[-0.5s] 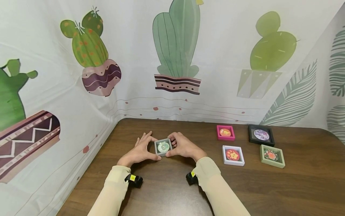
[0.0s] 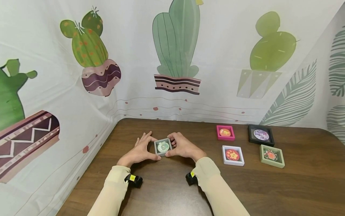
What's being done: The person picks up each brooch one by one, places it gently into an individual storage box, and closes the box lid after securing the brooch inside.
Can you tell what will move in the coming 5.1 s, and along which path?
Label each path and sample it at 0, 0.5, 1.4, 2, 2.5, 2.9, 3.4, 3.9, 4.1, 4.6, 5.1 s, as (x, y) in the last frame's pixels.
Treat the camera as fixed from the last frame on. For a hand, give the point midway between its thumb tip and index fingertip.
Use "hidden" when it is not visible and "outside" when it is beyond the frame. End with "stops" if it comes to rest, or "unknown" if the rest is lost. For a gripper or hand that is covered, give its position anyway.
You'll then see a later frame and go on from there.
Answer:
gray box with green brooch: (163, 147) (163, 147) (168, 146) (174, 145) (181, 145) (186, 144) (191, 144) (194, 143) (195, 142) stops
left hand: (155, 150) (156, 149) (160, 146) (165, 144) (172, 144) (177, 144) (181, 142) (184, 141) stops
right hand: (163, 146) (162, 145) (167, 143) (173, 143) (180, 143) (185, 143) (189, 142) (193, 141) (193, 140) stops

